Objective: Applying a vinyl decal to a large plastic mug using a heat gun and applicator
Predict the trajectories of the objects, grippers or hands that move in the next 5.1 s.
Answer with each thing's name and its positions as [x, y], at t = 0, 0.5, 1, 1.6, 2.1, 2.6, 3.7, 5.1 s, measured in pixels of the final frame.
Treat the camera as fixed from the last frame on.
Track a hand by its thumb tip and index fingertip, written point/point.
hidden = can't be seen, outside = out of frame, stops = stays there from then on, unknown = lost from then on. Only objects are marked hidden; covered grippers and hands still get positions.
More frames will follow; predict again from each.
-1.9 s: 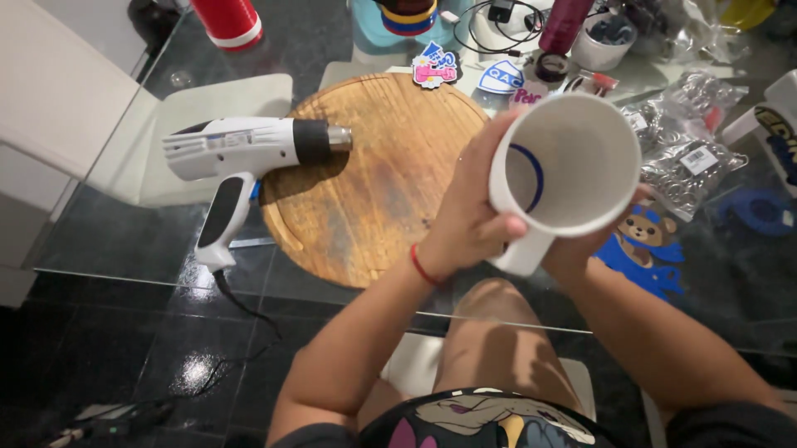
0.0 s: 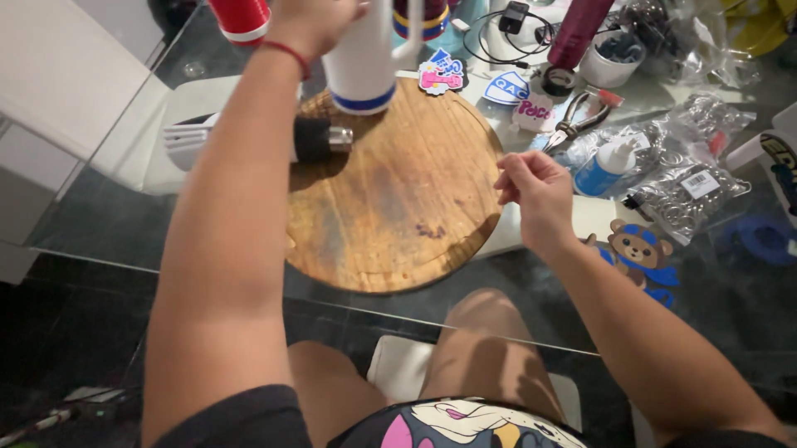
large white mug with blue QAC shield: hidden [436, 78] [515, 86] [526, 97] [492, 106] [495, 106] [470, 123] [516, 130]
white and black heat gun: [305, 139] [305, 139] [305, 139] [305, 139] [305, 139] [305, 139] [305, 139] [247, 144]
right hand: [505, 156]/[502, 164] [507, 179]/[541, 126] [512, 177]/[598, 125] [537, 167]/[614, 130] [505, 187]/[585, 135] [499, 190]/[581, 128] [492, 226]/[552, 124] [497, 201]/[503, 136]

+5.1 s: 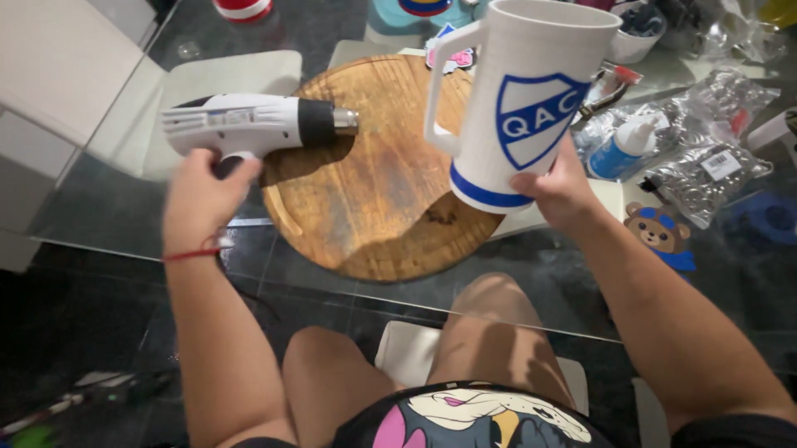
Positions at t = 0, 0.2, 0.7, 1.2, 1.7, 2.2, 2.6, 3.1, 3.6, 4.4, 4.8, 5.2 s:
large white mug with blue QAC shield: [529, 106] [533, 110] [547, 97] [539, 104] [526, 113] [574, 100] [555, 124] [554, 117] [531, 115] [514, 112] stops
white and black heat gun: [247, 126] [247, 128] [208, 201] [367, 225] [342, 237] [283, 217] [300, 204] [291, 151] [266, 142] [263, 110] stops
left hand: [256, 160]/[219, 164] [267, 172]/[234, 178] [282, 258]/[281, 249] [319, 282]/[321, 273] [332, 276]/[334, 254] [242, 266]/[330, 257] [262, 264]/[342, 255] [279, 199]/[347, 217] [262, 185]/[315, 182] [253, 113]/[268, 162] [268, 121]/[235, 156] [253, 116]/[216, 149]
right hand: [508, 181]/[514, 113] [502, 180]/[523, 107] [505, 173]/[549, 101] [499, 185]/[532, 113] [494, 196]/[518, 127] [562, 179]/[540, 130] [565, 173]/[528, 133] [571, 168]/[515, 139] [575, 127]/[495, 112] [538, 166]/[512, 127] [512, 173]/[528, 113] [484, 195]/[551, 110]

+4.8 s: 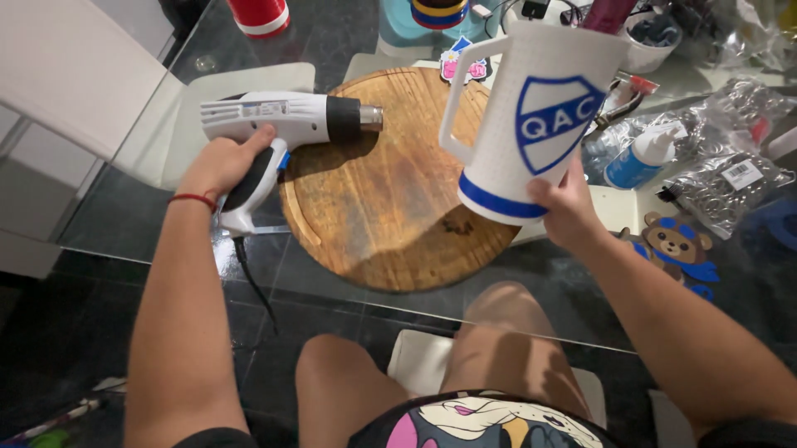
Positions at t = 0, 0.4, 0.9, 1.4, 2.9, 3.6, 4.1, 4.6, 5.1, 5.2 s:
large white mug with blue QAC shield: [533, 124] [532, 119] [497, 151] [479, 180] [529, 46] [372, 22] [381, 1] [375, 8] stops
pink and white decal: hidden hidden hidden hidden hidden hidden hidden hidden [520, 62] [566, 61]
pink decal with black backing: [463, 68] [463, 68] [463, 68] [463, 68] [463, 68] [463, 68] [463, 68] [472, 64] [480, 59] [469, 62]
left hand: [282, 130]/[249, 163] [268, 125]/[232, 157] [502, 89]/[524, 65] [492, 143]/[513, 149] [485, 15]/[489, 16] outside/[339, 2] outside [478, 56]/[463, 44] [504, 23]/[495, 10] [501, 17]/[498, 4]
right hand: [525, 180]/[540, 121] [496, 202]/[563, 117] [497, 207]/[557, 118] [484, 211]/[525, 122] [518, 154]/[609, 99] [525, 155]/[557, 113] [524, 153]/[546, 118] [524, 148]/[544, 114] [521, 151]/[541, 116] [519, 152]/[539, 119]

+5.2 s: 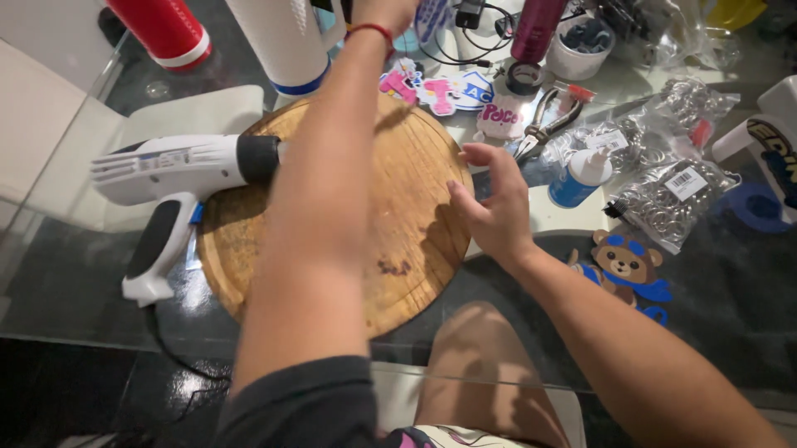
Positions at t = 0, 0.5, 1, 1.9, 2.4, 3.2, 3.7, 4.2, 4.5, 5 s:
white and black heat gun: [184, 168] [184, 168] [184, 168] [184, 168] [184, 168] [184, 168] [184, 168] [184, 168] [198, 168] [160, 168]
blue and white lettered decal: [430, 17] [464, 159] [504, 144] [494, 143] [490, 140] [479, 145] [502, 123] stops
blue and white lettered decal: [405, 68] [405, 68] [405, 68] [442, 45] [470, 40] [465, 146] [460, 126] [335, 227] [336, 235] [336, 235]
left hand: [428, 36]/[425, 23] [456, 122]/[449, 132] [420, 92]/[405, 72] [449, 61]/[415, 36] [449, 35]/[449, 32] [470, 143]/[459, 133] [446, 121]/[449, 119] [342, 233]/[335, 216] [214, 213]/[176, 220] [173, 249]/[120, 240]
right hand: [450, 182]/[466, 146] [475, 160]/[475, 156] [498, 154]/[508, 152] [500, 151]/[507, 150] [503, 152]/[504, 149] [510, 147]/[490, 144] [491, 162]/[515, 128] [486, 161]/[490, 146] [486, 162]/[485, 152] [480, 165]/[479, 157]

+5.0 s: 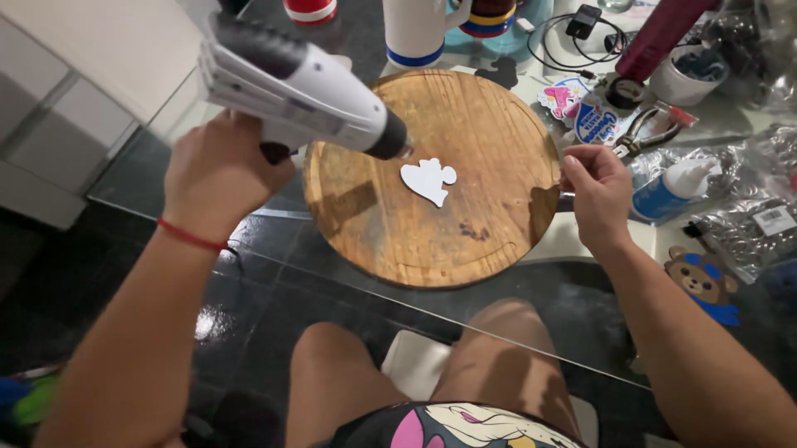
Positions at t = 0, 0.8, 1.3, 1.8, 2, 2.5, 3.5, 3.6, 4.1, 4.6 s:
white and black heat gun: [301, 93] [355, 105] [405, 91] [380, 94] [398, 100] [378, 129] [377, 98] [386, 97] [388, 84] [354, 96]
left hand: [297, 164]/[256, 147] [318, 152]/[297, 147] [358, 136]/[344, 131] [338, 140]/[323, 139] [355, 148]/[339, 144] [337, 175]/[323, 155] [338, 147]/[324, 134] [350, 147]/[332, 133] [349, 144]/[337, 120] [326, 163]/[304, 138]

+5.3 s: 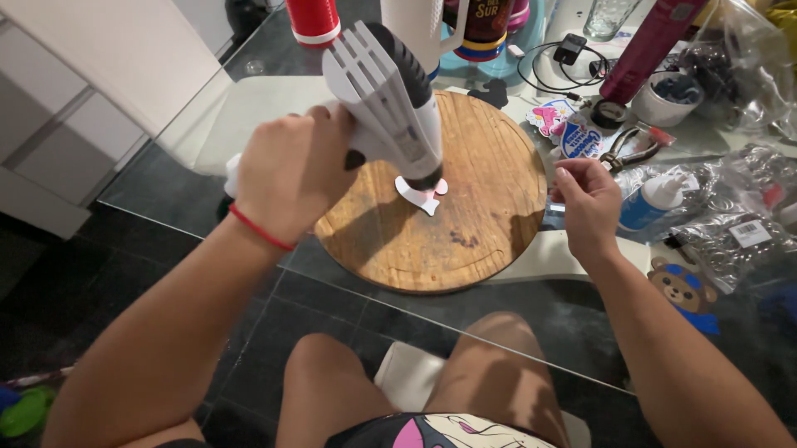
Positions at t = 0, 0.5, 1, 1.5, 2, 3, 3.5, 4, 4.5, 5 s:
white and black heat gun: [389, 102] [337, 105] [321, 112] [321, 111] [320, 115] [320, 115] [324, 115] [341, 109] [351, 112] [353, 108]
blue and white lettered decal: [421, 194] [421, 194] [421, 194] [421, 194] [437, 241] [425, 200] stops
left hand: [348, 161]/[335, 139] [338, 167]/[292, 148] [338, 142]/[296, 154] [336, 145]/[297, 143] [444, 302]/[424, 249] [418, 195]/[396, 159] [334, 160]/[293, 155] [321, 174]/[287, 136] [324, 166]/[293, 142] [329, 166]/[300, 140]
right hand: [562, 170]/[559, 163] [558, 168]/[556, 162] [559, 169]/[558, 161] [541, 175]/[551, 157] [550, 174]/[559, 159] [547, 175]/[550, 161] [545, 176]/[548, 163] [548, 174]/[550, 163] stops

